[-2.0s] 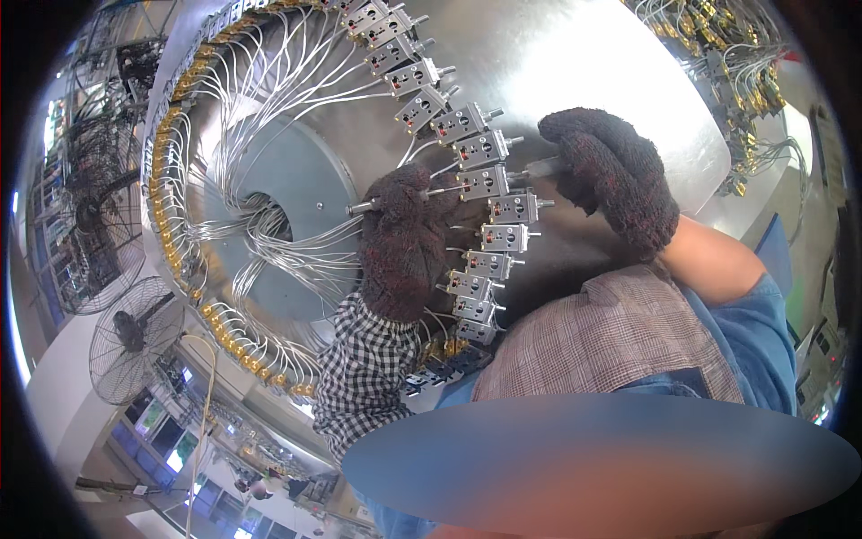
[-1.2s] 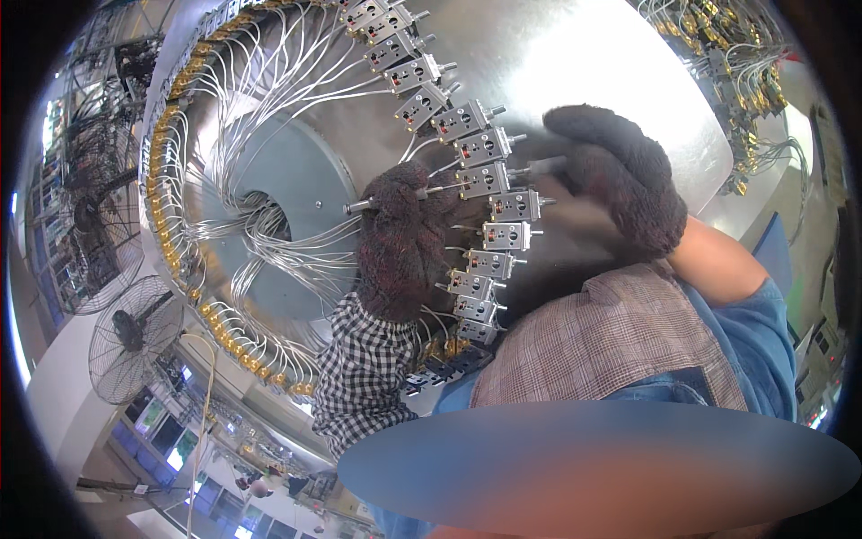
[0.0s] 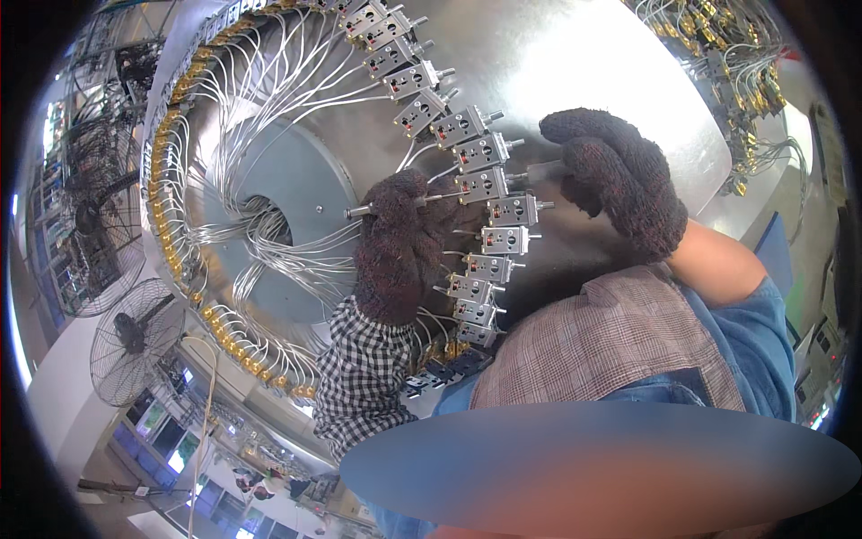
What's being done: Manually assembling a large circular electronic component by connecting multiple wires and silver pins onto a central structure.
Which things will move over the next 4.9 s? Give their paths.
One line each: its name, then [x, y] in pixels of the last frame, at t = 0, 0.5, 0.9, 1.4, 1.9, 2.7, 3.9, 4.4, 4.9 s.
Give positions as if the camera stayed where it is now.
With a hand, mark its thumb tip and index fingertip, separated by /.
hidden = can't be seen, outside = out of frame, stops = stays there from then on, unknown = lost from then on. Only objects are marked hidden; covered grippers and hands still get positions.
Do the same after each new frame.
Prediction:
slim metal screwdriver: [400, 205] [400, 204] [399, 206] [414, 229] [430, 221] [429, 215] stops
gray-handled screwdriver: [544, 171] [543, 169] [543, 169] [585, 194] [574, 203] [572, 201] stops
left hand: [385, 183]/[433, 165] [384, 179]/[432, 165] [391, 189]/[426, 180] [406, 205]/[445, 205] [431, 200]/[455, 203] [428, 199]/[449, 191] [436, 188]/[465, 183] [429, 190]/[455, 182] [423, 204]/[467, 185]
right hand: [566, 181]/[553, 137] [568, 165]/[553, 121] [567, 166]/[553, 128] [604, 200]/[596, 158] [601, 206]/[594, 159] [589, 203]/[587, 164] [602, 185]/[592, 144] [594, 192]/[589, 153] [603, 185]/[593, 141]

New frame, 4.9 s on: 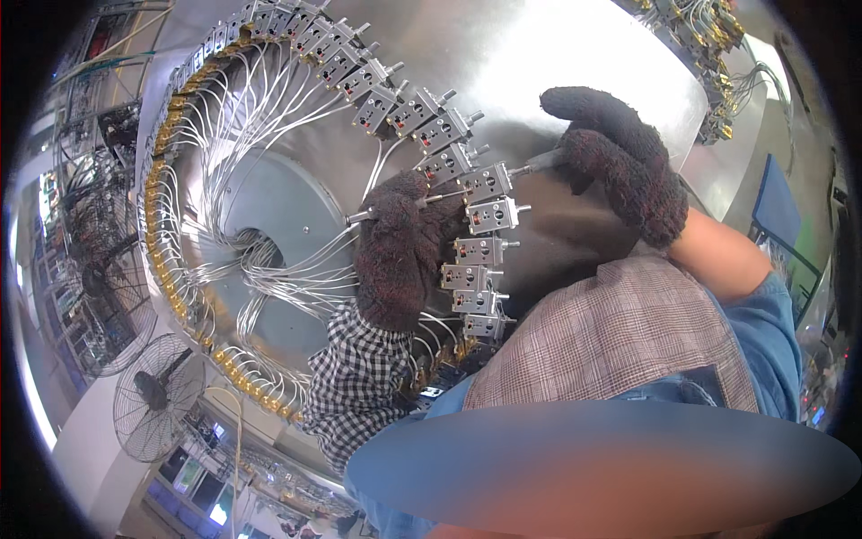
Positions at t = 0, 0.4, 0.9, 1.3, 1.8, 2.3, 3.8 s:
slim metal screwdriver: [404, 206] [399, 212] [402, 230] [399, 228] [399, 226] [397, 221] [403, 225]
gray-handled screwdriver: [544, 162] [559, 187] [541, 198] [538, 202] [536, 198] stops
left hand: [390, 197]/[437, 176] [385, 204]/[415, 184] [387, 225]/[419, 206] [403, 225]/[422, 202] [391, 217]/[420, 201] [442, 224]/[423, 200] [392, 216]/[412, 201]
right hand: [571, 141]/[551, 103] [593, 166]/[572, 135] [575, 183]/[555, 154] [565, 204]/[553, 158] [560, 207]/[553, 160] [550, 207]/[544, 162] [563, 181]/[547, 146]

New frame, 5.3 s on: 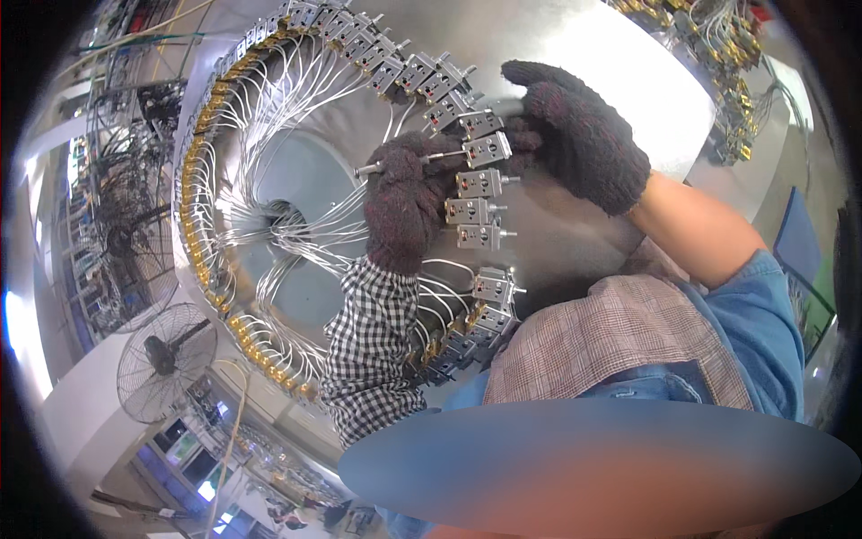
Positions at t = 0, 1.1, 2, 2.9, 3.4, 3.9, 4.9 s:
slim metal screwdriver: [408, 162] [289, 124] [371, 10] [370, 5] [370, 8] [367, 5] [370, 11]
gray-handled screwdriver: [517, 119] hidden hidden outside outside outside outside
circular fixture with wired metal components: [333, 199] [311, 116] [322, 86] stops
left hand: [399, 149]/[426, 139] [302, 95]/[306, 83] [366, 7]/outside outside [358, 1]/outside outside [367, 4]/outside
right hand: [541, 97]/[509, 77] outside outside outside outside outside outside

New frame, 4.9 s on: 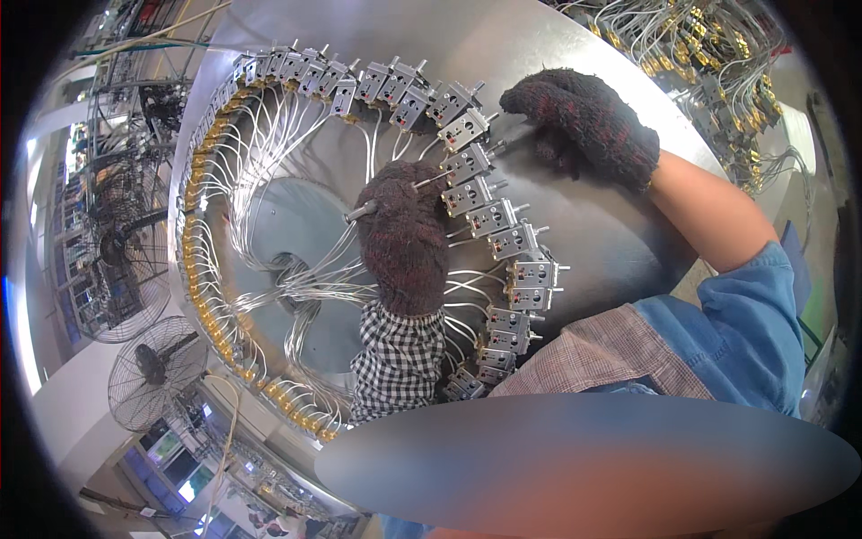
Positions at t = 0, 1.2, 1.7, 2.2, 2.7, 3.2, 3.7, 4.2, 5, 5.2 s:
slim metal screwdriver: [397, 195] [395, 196] [395, 194] [394, 194] [394, 196] [395, 223] stops
gray-handled screwdriver: [517, 139] [512, 141] [512, 137] [512, 138] [512, 136] [529, 164] [529, 168] [518, 172] stops
left hand: [394, 188]/[401, 170] [381, 190]/[398, 168] [388, 192]/[401, 164] [387, 190]/[395, 164] [385, 191]/[397, 167] [376, 219]/[395, 196] [379, 219]/[402, 195] [380, 218]/[394, 194] [381, 219]/[397, 187] [380, 218]/[396, 185]
right hand: [529, 103]/[515, 101] [534, 103]/[510, 98] [535, 109]/[508, 95] [516, 92]/[503, 94] [532, 102]/[508, 91] [558, 144]/[537, 118] [554, 142]/[532, 125] [552, 147]/[523, 128] [556, 146]/[530, 129] [550, 146]/[523, 125]

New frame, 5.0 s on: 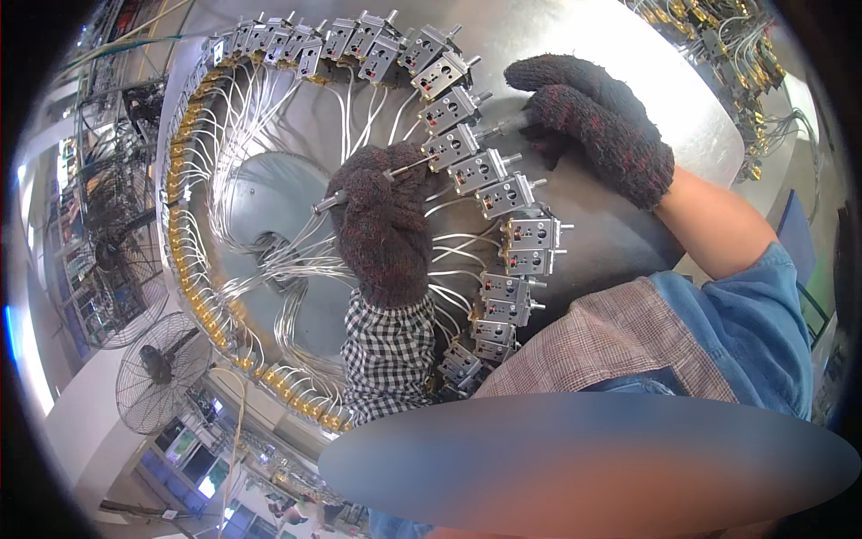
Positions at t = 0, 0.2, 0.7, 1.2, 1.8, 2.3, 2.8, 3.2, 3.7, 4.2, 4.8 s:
slim metal screwdriver: [373, 182] [371, 184] [372, 181] [372, 180] [375, 178] [374, 177] [373, 179] [372, 179] [377, 177] [371, 179] [389, 203]
gray-handled screwdriver: [510, 124] [506, 123] [511, 117] [509, 117] [511, 116] [512, 116] [510, 118] [509, 117] [513, 115] [508, 115] [544, 140]
left hand: [355, 185]/[371, 150] [354, 184]/[371, 147] [354, 177]/[373, 145] [362, 174]/[374, 147] [364, 172]/[378, 140] [364, 172]/[379, 144] [362, 177]/[373, 148] [363, 174]/[375, 146] [362, 171]/[379, 142] [359, 175]/[378, 145] [376, 203]/[389, 179]
right hand: [548, 91]/[517, 78] [540, 91]/[509, 73] [554, 89]/[522, 77] [541, 90]/[508, 74] [542, 76]/[511, 72] [538, 109]/[504, 81] [536, 82]/[504, 73] [534, 92]/[508, 72] [525, 78]/[510, 69] [531, 78]/[505, 58] [573, 119]/[550, 89]

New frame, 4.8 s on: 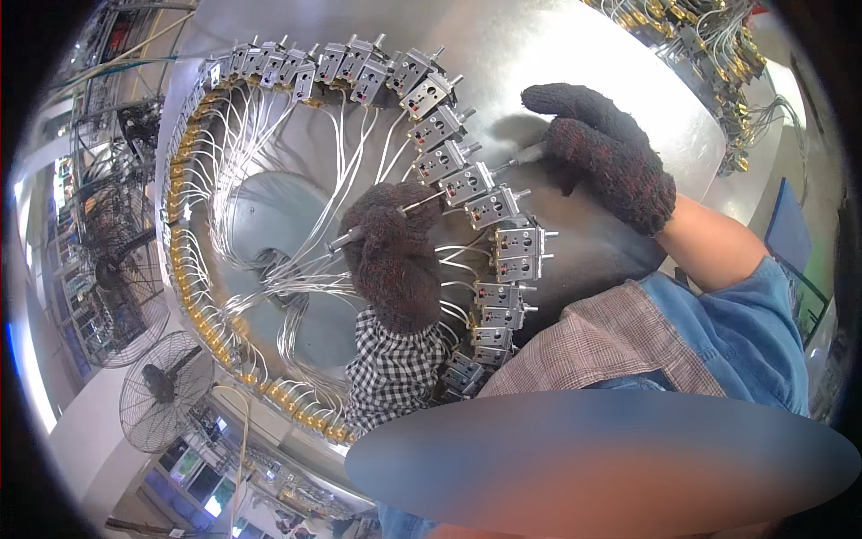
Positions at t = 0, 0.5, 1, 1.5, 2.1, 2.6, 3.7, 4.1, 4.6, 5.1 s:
left hand: [374, 220]/[385, 197] [374, 209]/[394, 192] [381, 209]/[390, 192] [384, 207]/[388, 193] [383, 204]/[391, 195] [388, 206]/[391, 191] [389, 210]/[393, 193] [377, 209]/[390, 198] [371, 209]/[391, 196] [387, 207]/[394, 192]
right hand: [554, 132]/[533, 105] [551, 136]/[530, 113] [551, 125]/[523, 110] [538, 136]/[524, 117] [544, 131]/[521, 116] [542, 127]/[522, 109] [544, 127]/[521, 117] [543, 125]/[520, 120] [544, 124]/[519, 113] [547, 125]/[519, 114]

